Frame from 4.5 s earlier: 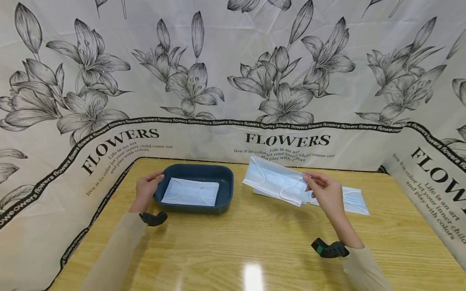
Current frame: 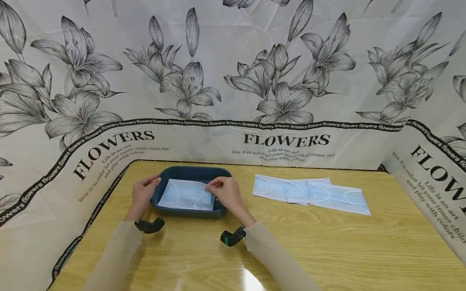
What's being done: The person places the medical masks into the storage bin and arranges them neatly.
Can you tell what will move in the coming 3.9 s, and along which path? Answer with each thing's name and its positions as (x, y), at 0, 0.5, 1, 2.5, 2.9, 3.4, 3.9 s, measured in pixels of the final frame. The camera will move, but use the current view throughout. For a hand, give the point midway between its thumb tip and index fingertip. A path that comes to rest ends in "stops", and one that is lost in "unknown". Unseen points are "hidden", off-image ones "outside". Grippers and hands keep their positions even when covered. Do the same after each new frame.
right hand: (214, 186) (215, 186) (216, 184) (219, 184) (227, 186) (258, 185) (290, 191)

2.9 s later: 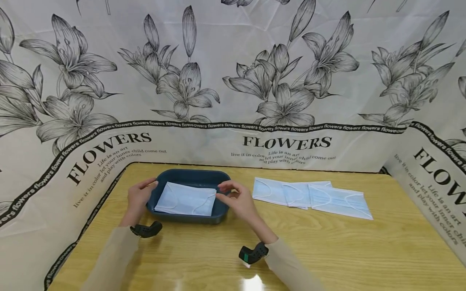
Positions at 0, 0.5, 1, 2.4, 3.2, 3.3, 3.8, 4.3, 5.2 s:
right hand: (226, 190) (258, 189) (290, 195) (351, 203) (365, 196) (368, 195) (370, 195) (367, 196) (364, 194)

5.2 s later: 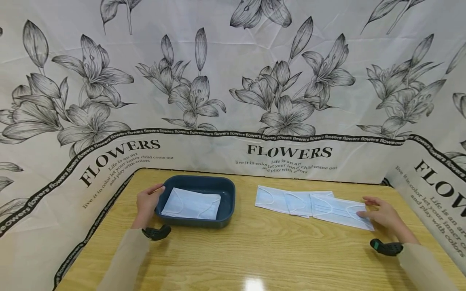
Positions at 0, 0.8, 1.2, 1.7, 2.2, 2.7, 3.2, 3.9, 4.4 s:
light blue medical mask: (341, 212) (342, 213) (343, 212) (345, 213) (350, 212) (352, 210) (346, 204) (311, 200) (296, 198)
right hand: (366, 204) (372, 204) (377, 204) (381, 206) (383, 205) (389, 202) (383, 197) (348, 192) (331, 190)

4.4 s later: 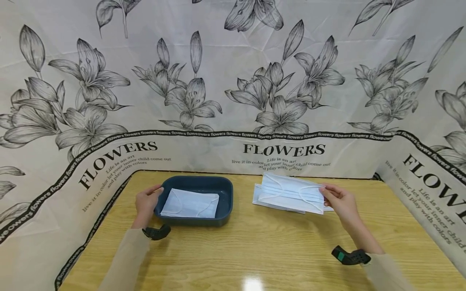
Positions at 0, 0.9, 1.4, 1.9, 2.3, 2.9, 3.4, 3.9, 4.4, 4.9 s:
light blue medical mask: (292, 195) (254, 198) (232, 198) (215, 200) (202, 200) (192, 199) (189, 199) (189, 201) stops
right hand: (325, 186) (287, 190) (265, 189) (247, 187) (234, 186) (223, 184) (219, 185) (218, 188) (218, 192) (218, 193)

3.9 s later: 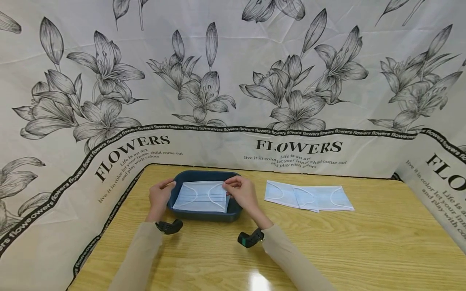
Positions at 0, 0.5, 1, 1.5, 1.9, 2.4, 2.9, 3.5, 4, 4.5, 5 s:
right hand: (230, 184) (230, 188) (230, 189) (229, 190) (230, 189) (234, 188) (249, 192) (277, 195) (301, 200) (321, 200) (332, 199)

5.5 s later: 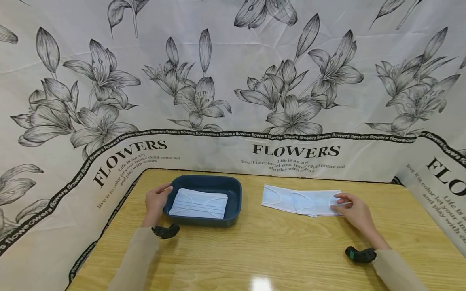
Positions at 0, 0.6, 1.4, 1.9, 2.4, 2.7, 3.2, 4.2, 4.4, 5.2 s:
light blue medical mask: (320, 202) (320, 202) (320, 202) (322, 204) (324, 203) (327, 204) (329, 206) (330, 207) (330, 208) (324, 221)
right hand: (339, 200) (344, 192) (344, 193) (347, 192) (353, 190) (356, 190) (358, 191) (361, 192) (362, 194) (356, 215)

